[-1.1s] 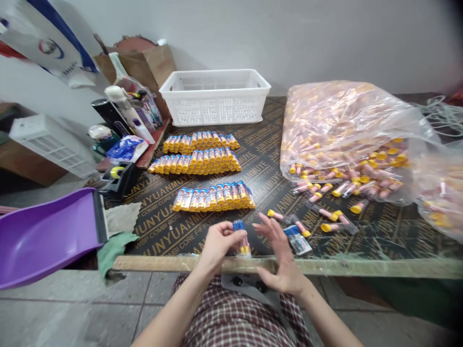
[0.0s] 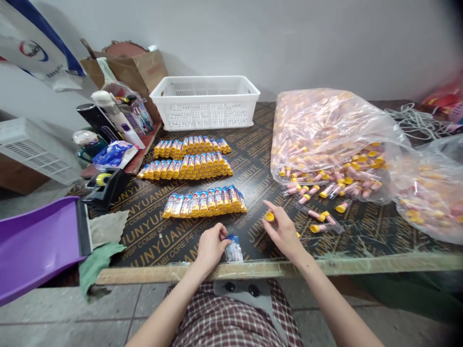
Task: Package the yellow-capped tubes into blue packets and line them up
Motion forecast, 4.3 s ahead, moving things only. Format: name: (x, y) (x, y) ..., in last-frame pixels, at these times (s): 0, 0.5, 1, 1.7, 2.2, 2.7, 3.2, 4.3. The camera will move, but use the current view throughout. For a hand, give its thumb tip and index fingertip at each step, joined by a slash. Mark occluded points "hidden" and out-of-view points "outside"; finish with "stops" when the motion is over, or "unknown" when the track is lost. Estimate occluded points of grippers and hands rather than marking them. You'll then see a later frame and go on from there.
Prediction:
yellow-capped pink tube: (271, 217) (259, 238) (248, 245) (252, 263) (253, 261) (222, 233) (182, 203) hidden
yellow-capped pink tube: (291, 230) (291, 230) (291, 230) (291, 230) (291, 230) (291, 230) (291, 230) (275, 233)
blue and clear packet: (232, 245) (232, 231) (232, 231) (249, 253) (250, 252) (221, 226) (182, 199) hidden
blue and clear packet: hidden hidden hidden hidden hidden (234, 249) (234, 249) (233, 234)
left hand: (229, 241)/(227, 239) (231, 227)/(228, 228) (226, 224)/(225, 230) (256, 255)/(253, 251) (257, 255)/(253, 252) (225, 228)/(220, 228) (194, 199)/(189, 200) (231, 230)/(223, 233)
right hand: (265, 220)/(262, 203) (269, 253)/(264, 240) (260, 262)/(253, 248) (260, 277)/(254, 236) (261, 276)/(259, 234) (264, 261)/(277, 223) (291, 239)/(300, 218) (272, 236)/(272, 232)

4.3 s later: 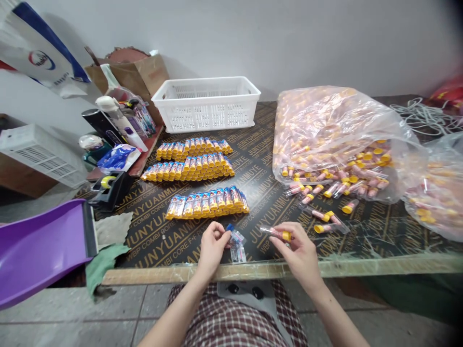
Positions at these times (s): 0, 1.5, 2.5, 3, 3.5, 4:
yellow-capped pink tube: (277, 233) (254, 260) (249, 255) (180, 204) hidden hidden
yellow-capped pink tube: (319, 215) (319, 215) (319, 215) (315, 218) (311, 217) (291, 228)
blue and clear packet: (235, 235) (251, 249) (247, 246) (179, 199) hidden hidden
left hand: (233, 231)/(225, 234) (257, 250)/(255, 251) (253, 248)/(251, 251) (184, 197)/(179, 201) (233, 237)/(232, 235) (230, 241)/(232, 244)
right hand: (274, 236)/(274, 232) (261, 273)/(257, 233) (255, 270)/(261, 227) (308, 216)/(307, 211) (304, 216)/(301, 209) (286, 225)/(285, 215)

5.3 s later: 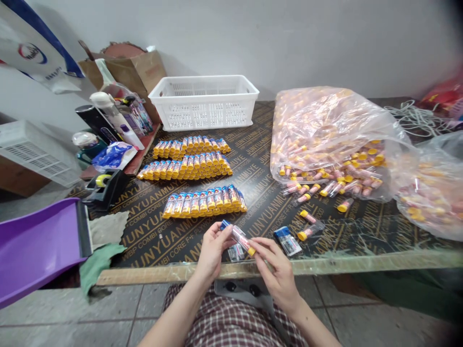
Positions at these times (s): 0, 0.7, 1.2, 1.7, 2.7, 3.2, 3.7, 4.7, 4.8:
yellow-capped pink tube: (243, 242) (253, 259) (255, 258) (176, 205) hidden hidden hidden hidden hidden
yellow-capped pink tube: (310, 218) (310, 218) (310, 218) (310, 218) (310, 217) (324, 216) (340, 222) (259, 240) (253, 245)
blue and clear packet: (231, 231) (249, 249) (251, 250) (178, 199) hidden hidden hidden hidden hidden
blue and clear packet: hidden hidden hidden (234, 247) (234, 247) (235, 246) (237, 245) (234, 231) (236, 233)
left hand: (232, 225)/(230, 227) (256, 249)/(256, 254) (257, 250)/(256, 253) (186, 201)/(181, 205) (205, 220)/(204, 219) unknown
right hand: (258, 257)/(248, 243) (261, 274)/(255, 233) (261, 275)/(258, 231) (294, 222)/(304, 202) (307, 217)/(307, 209) (311, 216)/(313, 210) (329, 221)/(326, 213) (266, 255)/(265, 244) (262, 258)/(259, 248)

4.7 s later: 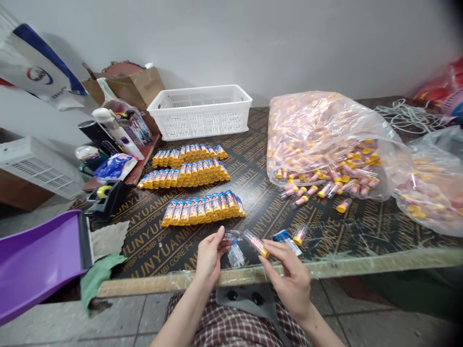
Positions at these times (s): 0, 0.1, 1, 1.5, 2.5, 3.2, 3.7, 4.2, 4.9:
yellow-capped pink tube: (255, 244) (249, 250) (254, 266) (247, 263) (156, 216) hidden hidden hidden hidden
blue and clear packet: (231, 236) (234, 238) (251, 256) (246, 253) (160, 212) hidden hidden hidden hidden
stacked row of packaged tubes: (203, 209) (203, 209) (203, 209) (203, 209) (203, 210) (189, 205) (158, 202) stops
left hand: (226, 228)/(226, 235) (226, 228)/(227, 236) (258, 256)/(257, 255) (254, 254)/(254, 255) (158, 213)/(160, 207) (172, 226)/(157, 202) (144, 215)/(130, 195) (146, 219)/(140, 214) (227, 245)/(224, 244)
right hand: (264, 260)/(262, 248) (261, 263)/(256, 252) (263, 281)/(255, 239) (257, 278)/(254, 236) (243, 224)/(244, 196) (213, 209)/(218, 187) (188, 214)/(193, 189) (269, 196)/(264, 183) (288, 208)/(284, 203)

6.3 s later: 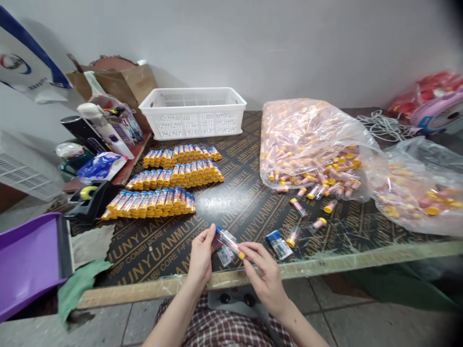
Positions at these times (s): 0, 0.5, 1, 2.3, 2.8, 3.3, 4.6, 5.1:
yellow-capped pink tube: (294, 236) (294, 236) (294, 236) (292, 230) (279, 228) (269, 234) (257, 231) (244, 238)
yellow-capped pink tube: (233, 246) (244, 262) (244, 262) (226, 223) stops
blue and clear packet: (225, 237) (241, 252) (241, 253) (225, 220) stops
blue and clear packet: hidden hidden hidden (225, 254) (226, 257) (219, 251) (218, 228) (222, 230)
left hand: (219, 226)/(220, 232) (246, 250)/(245, 250) (246, 250)/(244, 251) (222, 249)/(219, 251) (224, 251)/(222, 249) (213, 245)/(210, 248) (221, 228)/(215, 228) (217, 223)/(219, 232)
right hand: (248, 260)/(237, 246) (252, 275)/(243, 235) (251, 278)/(247, 235) (290, 229)/(295, 215) (280, 233)/(282, 226) (271, 237)/(271, 233) (266, 245)/(263, 234) (255, 253)/(251, 242)

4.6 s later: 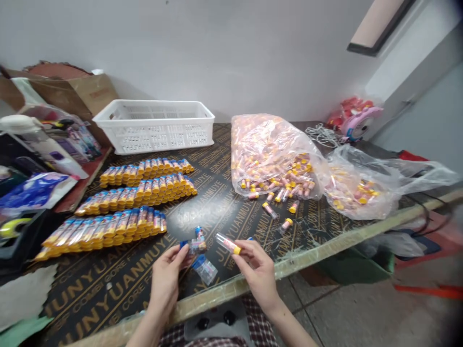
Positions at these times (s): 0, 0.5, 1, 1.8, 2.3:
yellow-capped pink tube: (229, 244) (214, 254) (213, 279) (215, 281) (175, 271)
blue and clear packet: (190, 247) (194, 248) (212, 269) (213, 270) (174, 265)
left hand: (193, 247)/(188, 247) (187, 242)/(191, 251) (214, 262)/(217, 261) (219, 267)/(218, 267) (184, 255)/(172, 253)
right hand: (238, 256)/(234, 246) (228, 267)/(222, 256) (224, 287)/(217, 248) (223, 297)/(218, 250) (276, 221)/(283, 214)

